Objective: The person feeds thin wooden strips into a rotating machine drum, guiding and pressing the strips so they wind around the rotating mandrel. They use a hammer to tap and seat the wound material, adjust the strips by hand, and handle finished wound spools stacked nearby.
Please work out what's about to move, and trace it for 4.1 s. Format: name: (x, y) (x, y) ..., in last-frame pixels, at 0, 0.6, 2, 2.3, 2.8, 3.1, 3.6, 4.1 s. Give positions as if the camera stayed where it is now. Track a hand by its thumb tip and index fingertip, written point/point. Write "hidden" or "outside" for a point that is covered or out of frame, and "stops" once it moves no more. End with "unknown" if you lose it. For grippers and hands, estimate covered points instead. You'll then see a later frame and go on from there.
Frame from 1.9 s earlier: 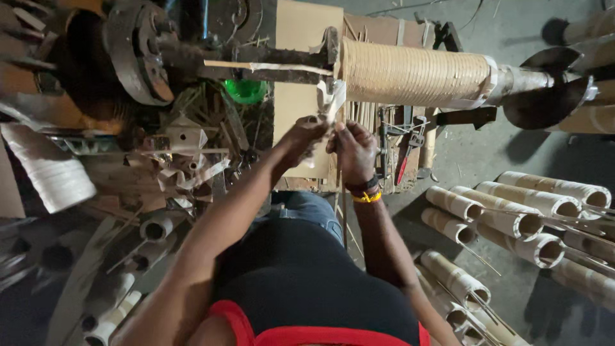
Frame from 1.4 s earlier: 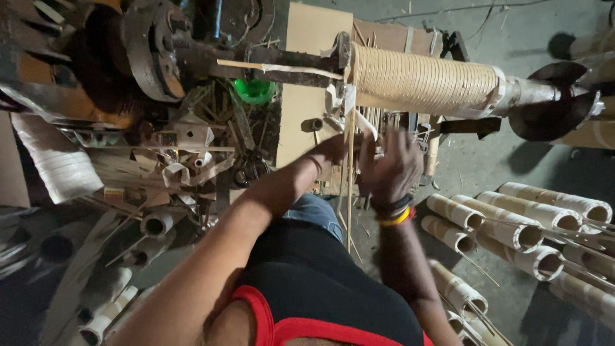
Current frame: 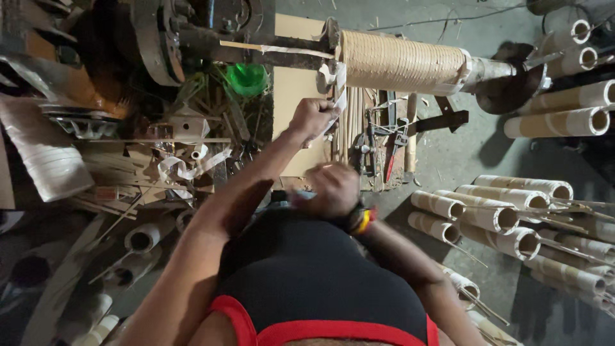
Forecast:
white paper tape strip: (339, 96) (345, 86) (344, 108) (344, 107) (343, 110) (342, 115) (346, 108) (350, 100)
long thin tan strip: (343, 154) (347, 148) (349, 165) (349, 164) (349, 167) (348, 167) (350, 174) (353, 158)
left hand: (339, 111)/(338, 113) (356, 119)/(363, 117) (335, 134)/(341, 133) (341, 137)/(341, 130) (339, 134)/(335, 131) (327, 149)/(327, 146) (359, 150)/(360, 147) (354, 122)/(348, 126)
right hand: (301, 178)/(312, 170) (346, 120)/(342, 127) (349, 142)/(351, 139) (344, 150)/(346, 149) (344, 166)/(345, 160) (356, 135)/(349, 145) (348, 137)/(344, 135) (359, 131)/(348, 142)

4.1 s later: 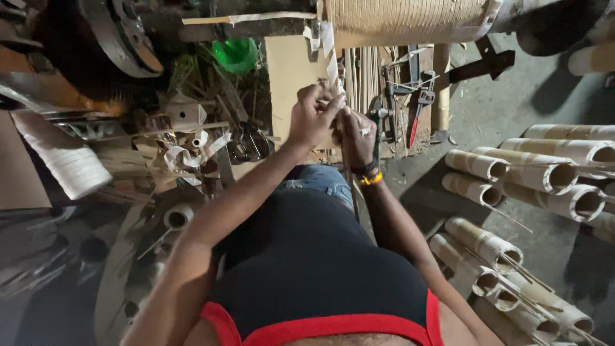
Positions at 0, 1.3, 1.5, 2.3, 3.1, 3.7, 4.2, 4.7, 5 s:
white paper tape strip: (333, 75) (326, 105) (328, 103) (331, 103) (324, 115) (313, 109) (299, 113) (270, 122) (270, 122)
long thin tan strip: (344, 144) (331, 152) (334, 148) (343, 170) (332, 189) (318, 189) (299, 193) (299, 184) (272, 197)
left hand: (339, 103)/(334, 108) (329, 142)/(321, 141) (339, 145)/(329, 143) (336, 124)/(339, 122) (335, 136)/(329, 137) (338, 135)/(326, 147) (309, 134)/(299, 151) (284, 138)/(284, 146) (223, 160)/(222, 159)
right hand: (349, 111)/(338, 125) (334, 142)/(334, 137) (332, 146)/(339, 128) (343, 141)/(337, 150) (338, 143)/(332, 148) (338, 140)/(332, 148) (334, 143)/(329, 155) (348, 149)/(335, 154) (353, 146)/(352, 137)

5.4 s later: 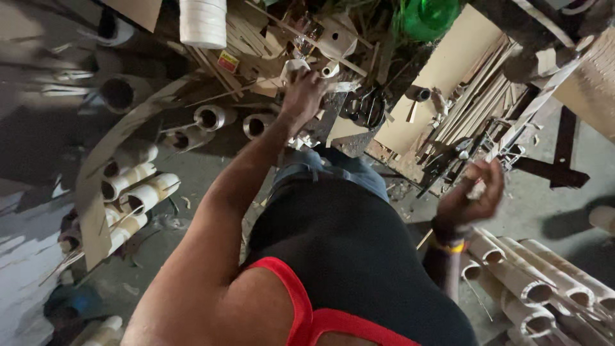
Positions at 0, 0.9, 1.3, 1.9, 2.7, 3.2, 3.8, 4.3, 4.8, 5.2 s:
white paper tape strip: (303, 77) (213, 142) (257, 158) (315, 145) (342, 168) (360, 164) (429, 164) (417, 158) (432, 168) (447, 163)
long thin tan strip: (478, 178) (478, 178) (478, 178) (478, 178) (469, 212) (470, 227) (460, 228) (469, 222) (470, 216) (475, 219)
left hand: (324, 92)/(329, 78) (229, 144)/(239, 153) (267, 160)/(278, 166) (317, 147)/(319, 150) (355, 176)/(355, 178) (377, 175)/(378, 178) (438, 169)/(438, 166) (419, 167)/(417, 165) (441, 179)/(457, 150) (473, 171)/(473, 172)
right hand: (476, 170)/(493, 159) (413, 34)/(432, 23) (428, 20)/(448, 16) (481, 180)/(481, 176) (476, 176)/(472, 174) (468, 187)/(457, 186) (451, 171)/(445, 169) (488, 176)/(480, 179) stops

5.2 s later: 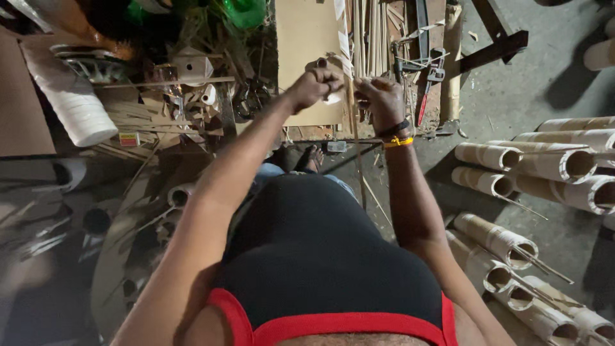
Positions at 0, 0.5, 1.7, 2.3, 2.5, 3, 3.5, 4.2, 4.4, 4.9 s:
white paper tape strip: (336, 93) (346, 69) hidden (347, 76) (346, 78) (343, 83) (336, 95) (384, 112) (348, 97) (339, 109)
left hand: (345, 82)/(348, 84) (338, 71)/(336, 76) (373, 69)/(362, 74) (357, 76)/(353, 64) (351, 80)/(350, 85) (343, 86)/(338, 94) (329, 103)/(321, 114) (412, 162)/(403, 153) (356, 96)/(350, 89) (337, 115)/(330, 116)
right hand: (360, 81)/(358, 85) (357, 76)/(358, 73) (345, 81)/(347, 83) (350, 80)/(341, 86) (342, 93)/(334, 109) (350, 72)/(343, 78) (353, 97)/(349, 90) (359, 92)/(345, 98) (349, 98)/(338, 109) (359, 124)/(350, 110)

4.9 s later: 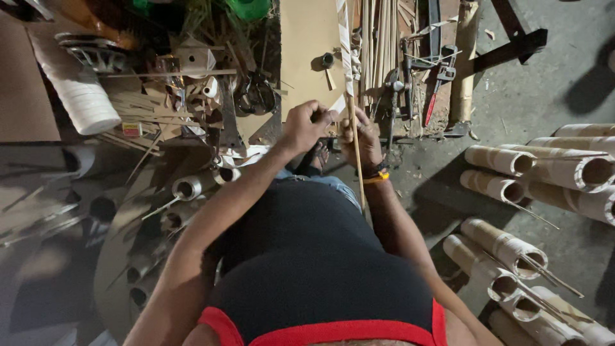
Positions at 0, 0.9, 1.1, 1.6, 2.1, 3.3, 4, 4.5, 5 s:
white paper tape strip: (338, 106) (353, 122) (370, 120) (378, 118) (341, 140) (376, 124) (364, 127) (370, 132) (369, 134)
long thin tan strip: (354, 125) (359, 123) (360, 119) (361, 127) (364, 125) (371, 129) (367, 136) (368, 137) (369, 141)
left hand: (336, 113)/(329, 113) (346, 106)/(341, 107) (347, 94)/(351, 94) (357, 113)/(353, 112) (357, 113)/(359, 111) (368, 127)/(365, 129) (355, 140)/(367, 140) (368, 122)/(369, 130) (367, 121)/(363, 126)
right hand: (358, 122)/(350, 107) (365, 107)/(360, 95) (379, 112)/(360, 104) (397, 131)/(387, 121) (336, 168)/(335, 159) (381, 135)/(386, 137) (374, 138)/(374, 127) (379, 138)/(383, 141) (373, 153)/(375, 154)

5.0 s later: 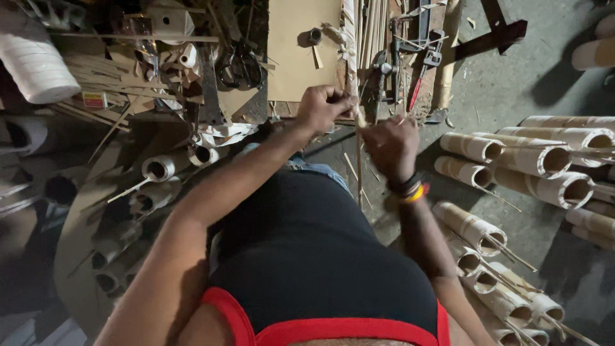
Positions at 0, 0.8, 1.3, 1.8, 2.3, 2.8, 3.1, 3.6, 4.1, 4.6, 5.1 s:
white paper tape strip: (358, 113) (349, 112) (359, 124) (353, 126) (349, 119) (354, 132) (351, 128) (349, 127) (351, 120) (351, 123) (353, 124)
long thin tan strip: (357, 120) (353, 125) (353, 130) (352, 128) (351, 134) (350, 131) (351, 133) (350, 131) (353, 135) stops
left hand: (357, 100)/(352, 105) (342, 135)/(348, 128) (374, 131)/(376, 124) (354, 126)/(350, 130) (346, 137)/(353, 131) (365, 133)/(376, 125) (347, 122)/(350, 127) (343, 141)/(344, 138) (341, 139)/(348, 137) (349, 131)/(352, 135) (350, 137)/(355, 137)
right hand: (362, 132)/(364, 134) (367, 131)/(360, 131) (366, 129)/(352, 124) (348, 140)/(351, 140) (366, 136)/(352, 142) (357, 136)/(349, 133) (355, 146)/(357, 138) (349, 151)/(352, 153) (361, 137)/(345, 142) (353, 142)/(354, 135) (354, 147)/(363, 150)

